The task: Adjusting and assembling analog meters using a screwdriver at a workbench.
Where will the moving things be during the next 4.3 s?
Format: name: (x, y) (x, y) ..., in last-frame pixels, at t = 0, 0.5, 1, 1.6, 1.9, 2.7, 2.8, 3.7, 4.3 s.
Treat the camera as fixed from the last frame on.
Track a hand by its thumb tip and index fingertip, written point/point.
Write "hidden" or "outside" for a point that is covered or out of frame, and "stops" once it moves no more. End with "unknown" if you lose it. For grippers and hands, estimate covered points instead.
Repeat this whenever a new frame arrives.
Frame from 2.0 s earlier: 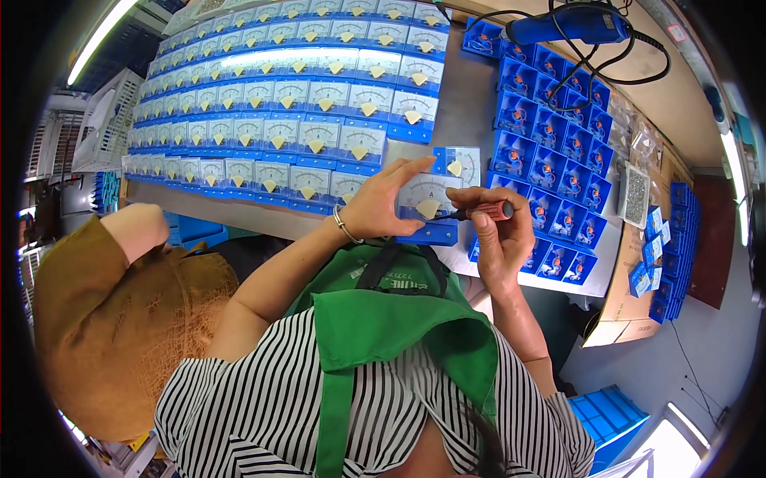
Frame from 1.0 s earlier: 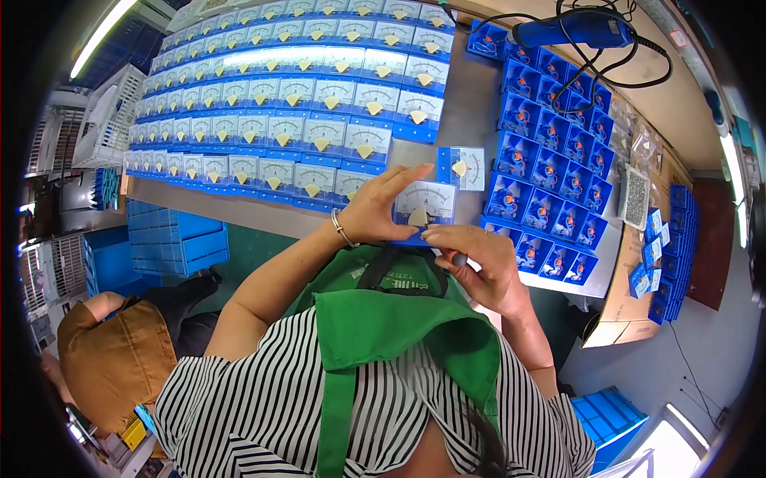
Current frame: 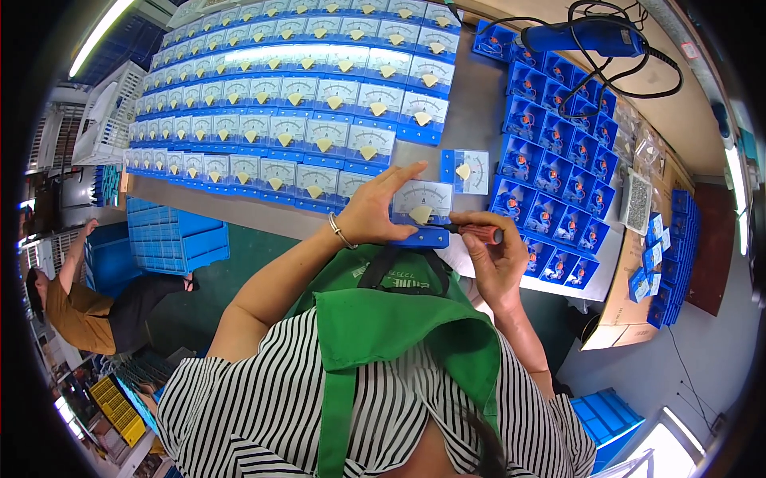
blue ammeter with white dial: (421, 213) (422, 214) (432, 207) (445, 216) (446, 220) (444, 211) (438, 204) (353, 193) (357, 197)
red-handled screwdriver: (469, 231) (467, 230) (487, 215) hidden hidden hidden hidden hidden hidden
left hand: (411, 230)/(426, 165) (411, 232)/(425, 167) (417, 229)/(421, 149) (431, 241)/(437, 155) (432, 243)/(438, 157) (430, 234)/(437, 154) (425, 229)/(430, 153) (386, 221)/(387, 191) (417, 227)/(425, 199)
right hand: (457, 239)/(468, 220) (457, 231)/(473, 217) (480, 216)/(478, 212) (443, 237)/(442, 225) (443, 239)/(442, 230) (448, 231)/(446, 222) (463, 222)/(459, 213) (463, 109)/(469, 89) (498, 173)/(466, 147)

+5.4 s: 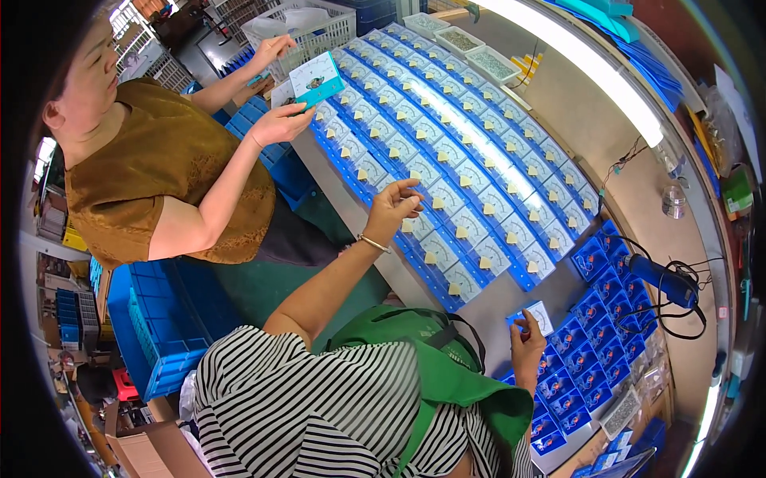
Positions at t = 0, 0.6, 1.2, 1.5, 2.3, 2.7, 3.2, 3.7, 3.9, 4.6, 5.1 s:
red-handled screwdriver: hidden hidden hidden hidden hidden hidden (506, 340) (519, 347) (534, 354) (547, 339) (517, 320)
teal voltmeter with white dial: (317, 81) (317, 81) (317, 81) (317, 81) (492, 181) (502, 192) (628, 363) (602, 351) (588, 329) (569, 314) (566, 319)
left hand: (414, 199)/(416, 183) (385, 175)/(389, 164) (390, 173)/(393, 163) (396, 181)/(398, 172) (459, 204)/(461, 201) (447, 183)/(449, 188) (489, 284)/(498, 279) (495, 305)/(507, 298) (490, 299)/(497, 291) (488, 311)/(492, 305) (481, 318)/(488, 315)
right hand: (512, 329)/(523, 312) (503, 325)/(511, 312) (497, 327)/(504, 314) (495, 327)/(503, 315) (491, 332)/(499, 320) (484, 328)/(494, 315) (524, 313)/(515, 307) (510, 331)/(505, 329) (539, 342)/(538, 332) (557, 330)/(562, 328) (498, 319)/(516, 303)

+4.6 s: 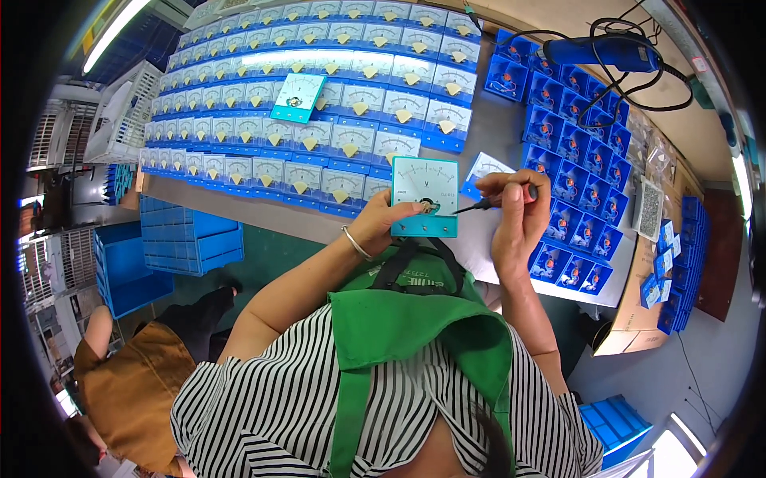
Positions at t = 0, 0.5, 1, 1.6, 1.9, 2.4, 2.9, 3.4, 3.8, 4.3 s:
red-handled screwdriver: (498, 200) (462, 193) (458, 193) (458, 197) (460, 199) (466, 203) (479, 212) (476, 215) (466, 220) (488, 243)
teal voltmeter with white dial: (425, 198) (431, 210) (430, 211) (430, 216) (430, 217) (430, 226) (429, 233) (426, 239) (426, 238) (449, 214)
left hand: (422, 207)/(427, 195) (421, 218)/(430, 207) (420, 221)/(430, 210) (419, 224)/(430, 214) (421, 224)/(430, 213) (419, 223)/(430, 220) (424, 239)/(430, 214) (392, 167)/(397, 155) (408, 262)/(413, 229) (432, 232)/(437, 204)
right hand: (501, 183)/(508, 176) (439, 207)/(448, 176) (435, 206)/(449, 181) (434, 211)/(447, 187) (442, 208)/(449, 186) (438, 210)/(453, 192) (455, 216)/(452, 208) (449, 221)/(445, 213) (442, 218)/(448, 214) (470, 220)/(464, 231)

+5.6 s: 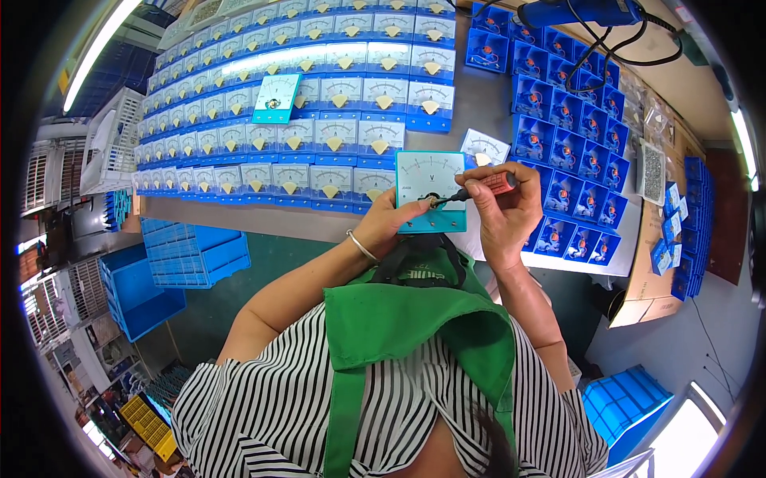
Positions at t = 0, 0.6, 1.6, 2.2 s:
red-handled screwdriver: (481, 188) (467, 175) (504, 168) (507, 239)
teal voltmeter with white dial: (431, 192) (436, 205) (427, 192) (470, 211)
left hand: (429, 204)/(433, 191) (434, 224)/(435, 208) (426, 208)/(427, 193) (419, 244)/(428, 231)
right hand: (466, 185)/(493, 170) (461, 156)/(467, 150) (525, 140)/(520, 128) (490, 230)/(493, 234)

